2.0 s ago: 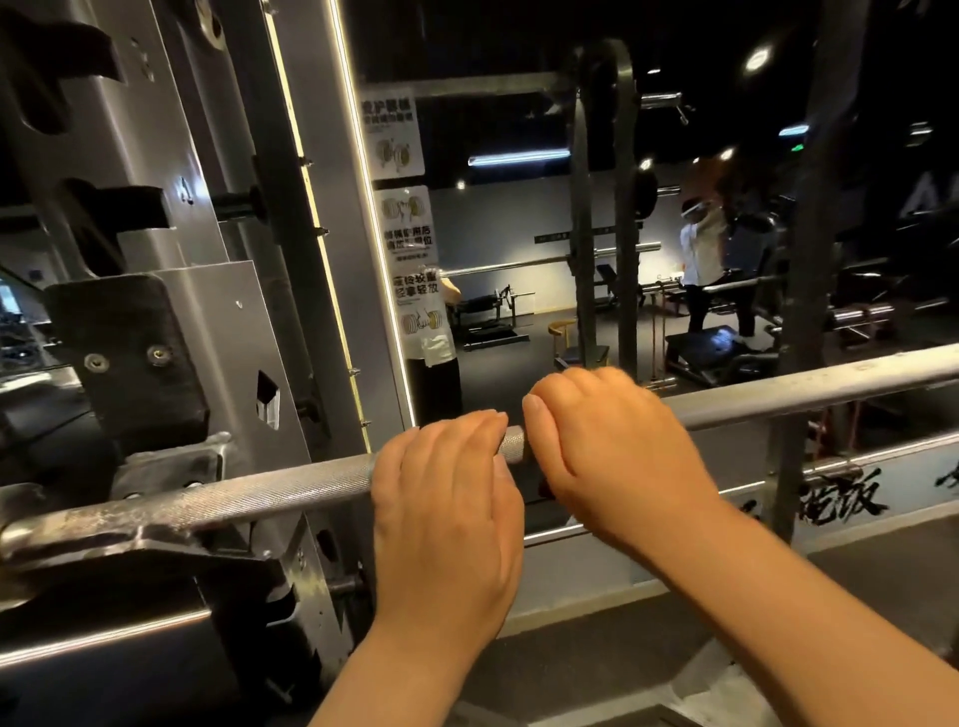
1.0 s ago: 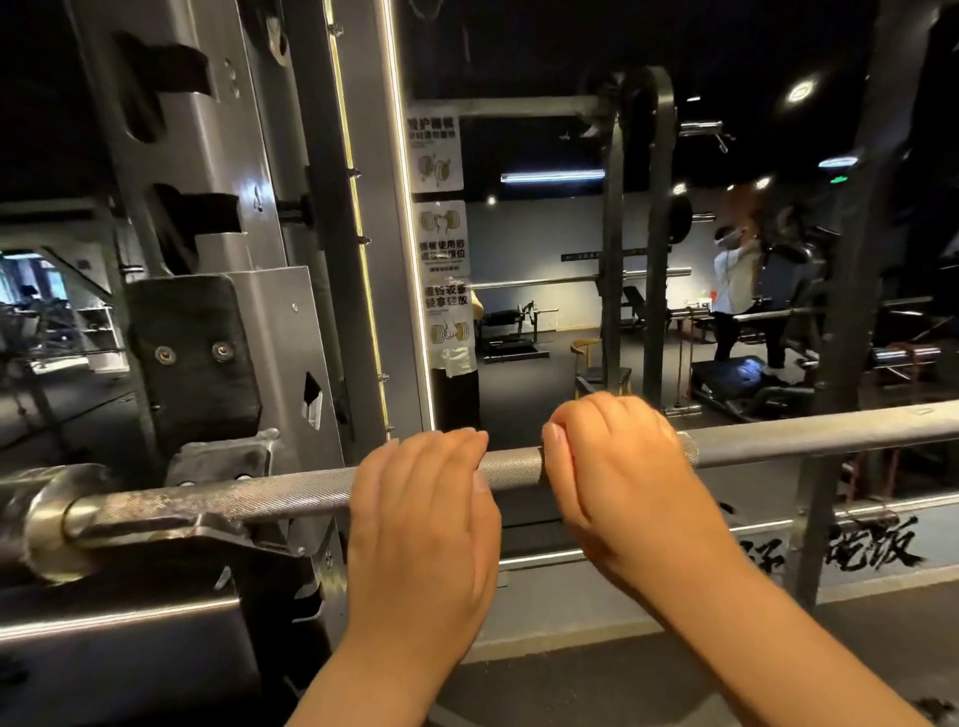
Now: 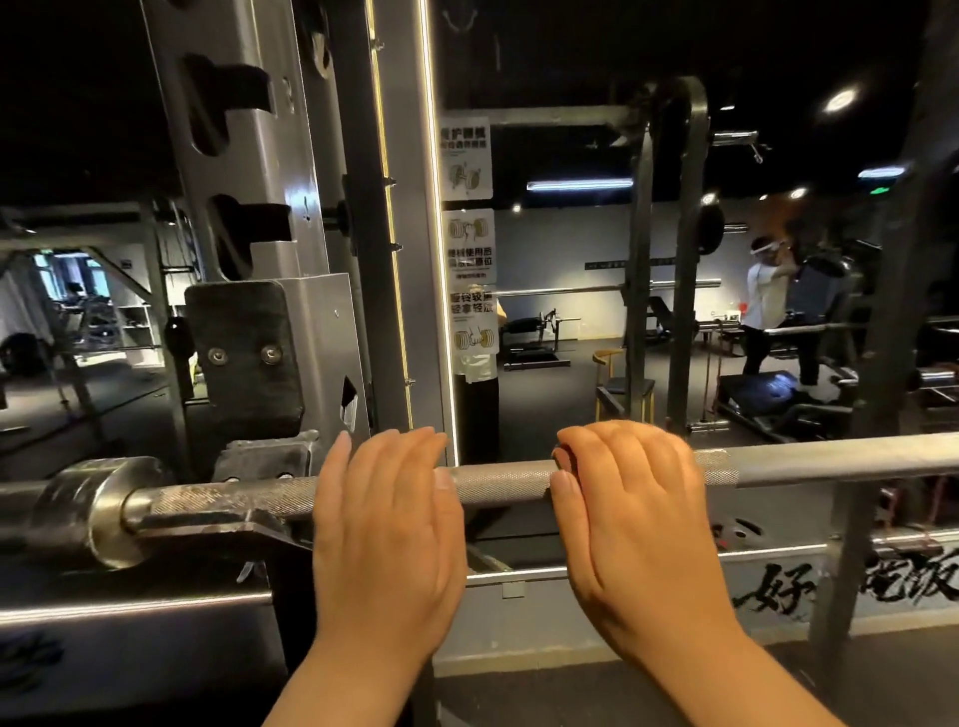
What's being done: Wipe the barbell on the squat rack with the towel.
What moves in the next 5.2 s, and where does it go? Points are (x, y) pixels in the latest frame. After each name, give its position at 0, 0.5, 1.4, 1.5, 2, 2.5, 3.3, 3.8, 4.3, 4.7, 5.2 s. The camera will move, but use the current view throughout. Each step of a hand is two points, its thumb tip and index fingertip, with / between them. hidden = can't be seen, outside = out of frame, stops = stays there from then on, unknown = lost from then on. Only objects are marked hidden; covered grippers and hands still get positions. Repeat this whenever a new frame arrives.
reddish-brown towel: (571, 462) (563, 462) hidden hidden hidden (497, 464) (558, 480) (599, 491) (597, 487) (593, 483) (587, 477)
left hand: (439, 473)/(443, 443) (442, 484)/(443, 450) (441, 484)/(447, 458) (441, 486)/(447, 457) (405, 486)/(417, 453) (410, 495)/(420, 454) (406, 490)/(417, 451) (410, 493)/(417, 454) stops
right hand: (568, 467)/(568, 445) (561, 475)/(564, 447) (503, 432)/(519, 466) (504, 439)/(515, 466) (499, 426)/(519, 469) (496, 468)/(501, 456) (458, 439)/(481, 471) (463, 484)/(476, 457) (454, 483)/(471, 452) (447, 451)/(465, 475) (449, 475)/(461, 468)

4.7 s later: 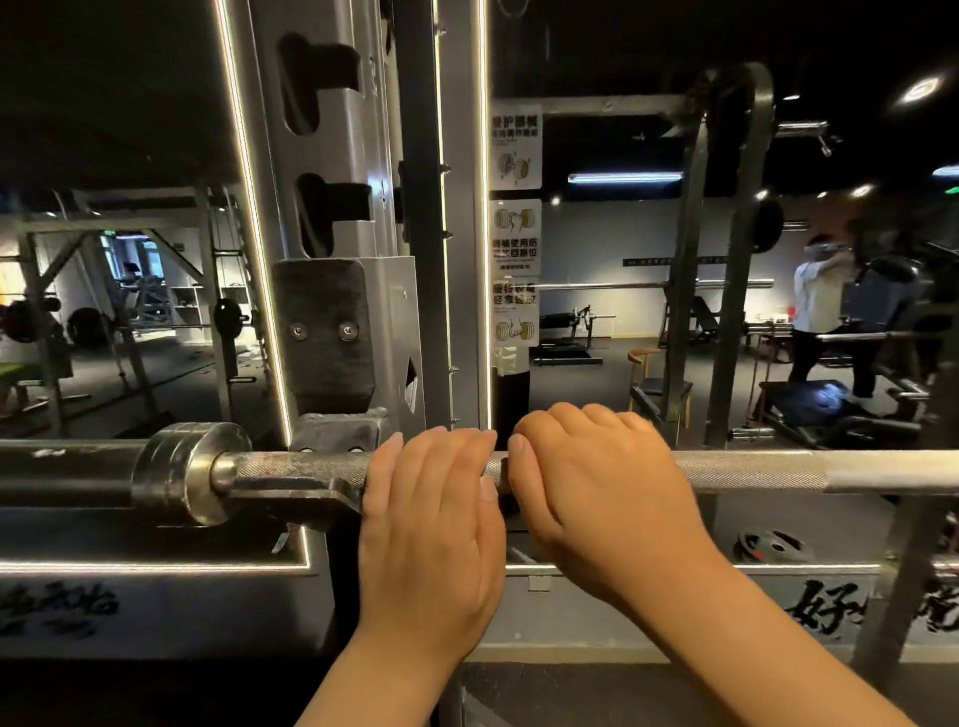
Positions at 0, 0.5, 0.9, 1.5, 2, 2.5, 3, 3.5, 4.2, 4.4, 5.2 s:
reddish-brown towel: (669, 476) (663, 470) (649, 480) (631, 481) (543, 467) (458, 453) (387, 455) (324, 452) (93, 494) (108, 460) (116, 443)
left hand: (478, 475)/(484, 436) (478, 478)/(480, 432) (469, 480)/(468, 432) (466, 480)/(469, 431) (458, 498)/(457, 440) (425, 504)/(426, 440) (355, 514)/(353, 437) (258, 533)/(263, 446) (155, 486)/(50, 419) (83, 443)/(108, 412) (62, 424)/(114, 409)
right hand: (521, 435)/(531, 461) (521, 459)/(528, 454) (503, 458)/(510, 459) (503, 486)/(495, 454) (499, 427)/(520, 461) (467, 450)/(482, 468) (422, 539)/(381, 442) (318, 428)/(272, 399) (63, 459)/(64, 469) (72, 450)/(135, 413) (128, 472)/(145, 391)

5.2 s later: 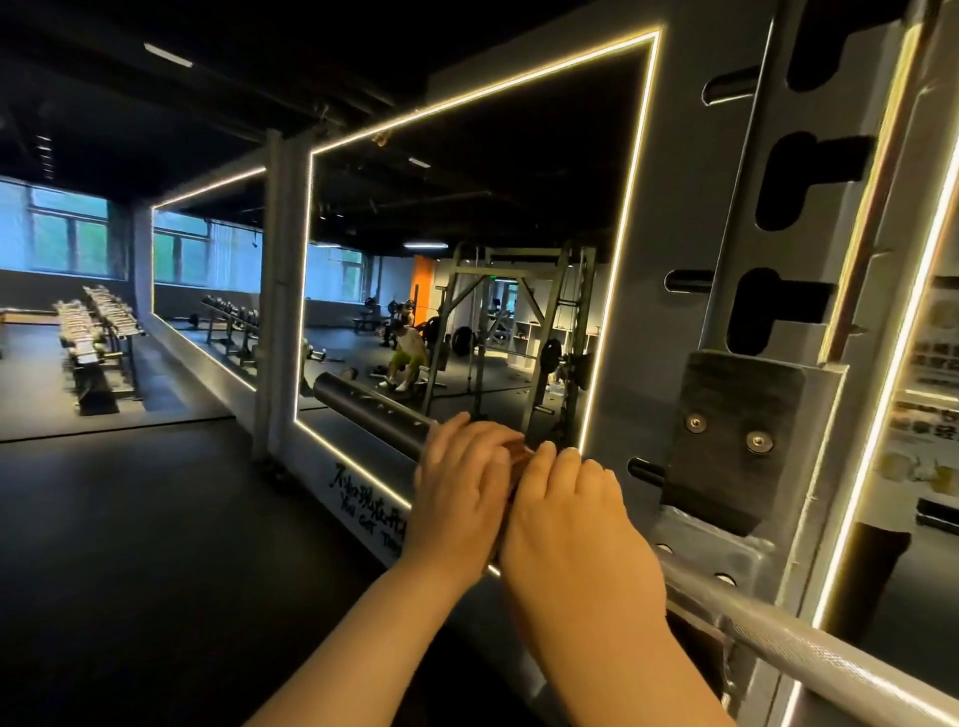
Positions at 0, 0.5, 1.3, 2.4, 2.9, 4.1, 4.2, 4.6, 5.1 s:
reddish-brown towel: (515, 468) (515, 457) (486, 475) (466, 437) (460, 439) (423, 422) (421, 418) (428, 420) (434, 420)
left hand: (496, 444)/(517, 437) (501, 452)/(518, 444) (467, 445)/(484, 427) (462, 447)/(464, 420) (438, 431)/(457, 418) (399, 412)/(420, 404) (394, 409)/(413, 402) (406, 422)/(423, 405) (410, 422)/(428, 406)
right hand: (523, 500)/(548, 436) (535, 493)/(549, 461) (498, 478)/(520, 471) (464, 459)/(476, 458) (472, 455)/(485, 466) (438, 427)/(471, 450) (435, 431)/(470, 451) (443, 445)/(470, 438) (463, 432)/(486, 443)

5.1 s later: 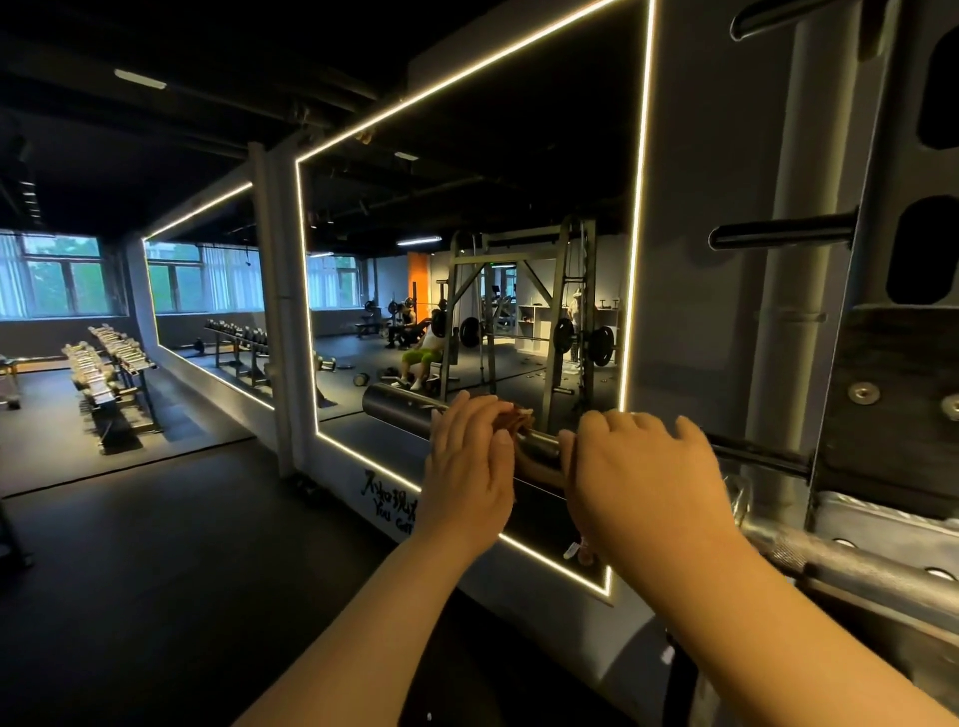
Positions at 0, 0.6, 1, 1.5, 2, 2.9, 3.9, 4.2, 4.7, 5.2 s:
reddish-brown towel: (514, 423) (557, 441) (566, 455) (539, 438) (503, 424) (426, 391) (486, 428) (517, 432) (545, 457) (554, 452)
left hand: (492, 429)/(502, 407) (534, 447)/(546, 415) (548, 450)/(562, 422) (519, 434)/(536, 418) (487, 431)/(499, 404) (415, 389)/(434, 392) (467, 413)/(484, 400) (495, 427)/(514, 412) (528, 447)/(544, 412) (547, 475)/(557, 430)
right hand: (570, 434)/(589, 442) (580, 455)/(601, 464) (583, 463)/(603, 462) (569, 465)/(589, 461) (519, 450)/(536, 442) (507, 444)/(521, 433) (526, 436)/(546, 439) (532, 444)/(549, 442) (563, 466)/(574, 435) (574, 467)/(592, 453)

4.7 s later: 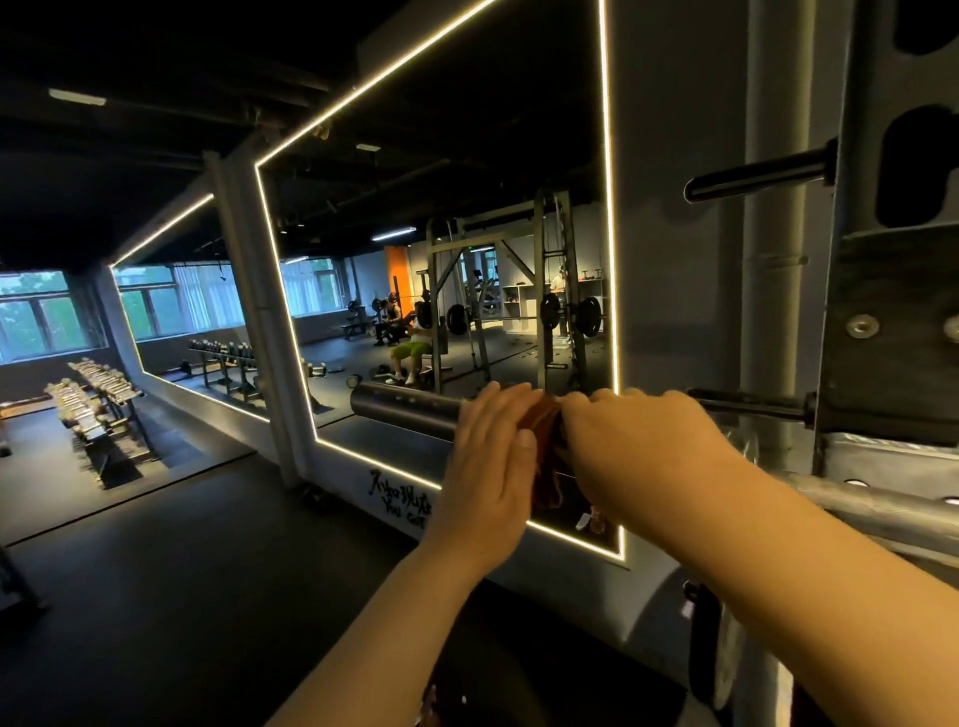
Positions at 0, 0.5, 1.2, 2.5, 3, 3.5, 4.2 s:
reddish-brown towel: (542, 435) (551, 429) (585, 444) (567, 441) (501, 422) (470, 409) (467, 402)
left hand: (524, 426)/(536, 389) (546, 453)/(551, 406) (564, 413)/(578, 392) (539, 428)/(543, 394) (475, 413)/(477, 382) (442, 394)/(461, 386) (446, 397)/(457, 378)
right hand: (561, 442)/(570, 409) (573, 441)/(590, 425) (613, 432)/(619, 425) (591, 425)/(622, 424) (516, 415)/(531, 400) (512, 422)/(528, 405) (481, 395)/(507, 367)

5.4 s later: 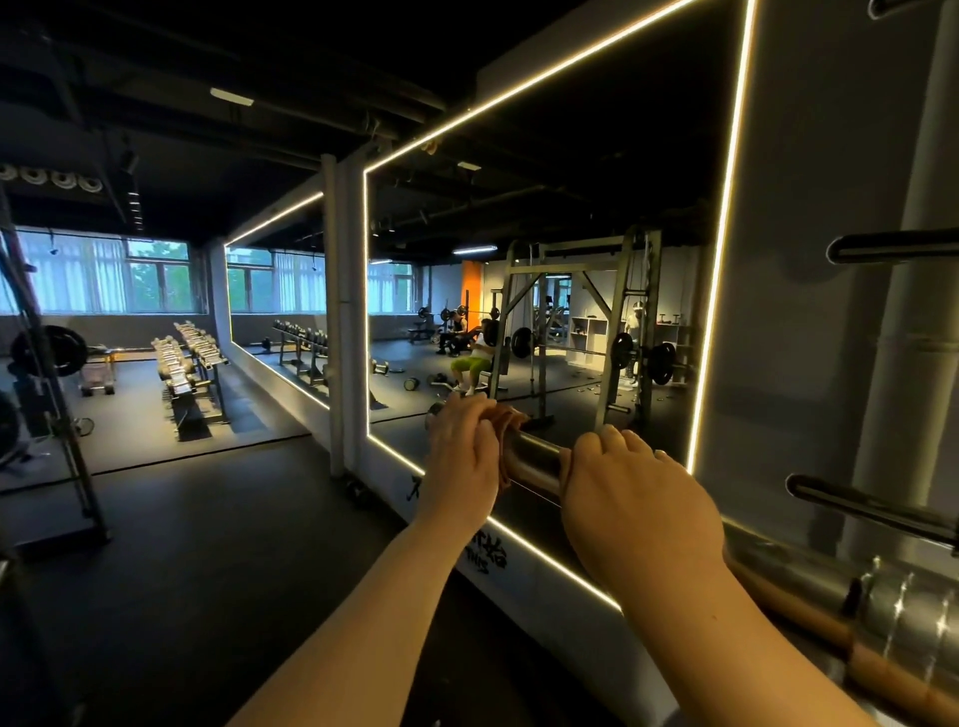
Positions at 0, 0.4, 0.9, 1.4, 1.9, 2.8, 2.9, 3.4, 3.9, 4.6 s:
reddish-brown towel: (502, 430) (516, 433) (511, 443) (513, 444) (489, 433) (469, 408) (472, 410) (492, 421) (481, 424) (469, 410)
left hand: (482, 418)/(497, 405) (505, 440)/(512, 410) (495, 445)/(506, 410) (494, 428)/(508, 416) (477, 433)/(488, 406) (449, 408)/(465, 399) (461, 419)/(473, 403) (477, 415)/(490, 408) (461, 419)/(476, 404) (448, 399)/(463, 400)
right hand: (573, 473)/(589, 456) (530, 446)/(563, 422) (528, 452)/(556, 444) (535, 443)/(556, 438) (534, 449)/(553, 437) (537, 451)/(555, 446) (537, 452)/(554, 447) (500, 438)/(522, 421) (500, 438)/(518, 423) (503, 443)/(519, 436)

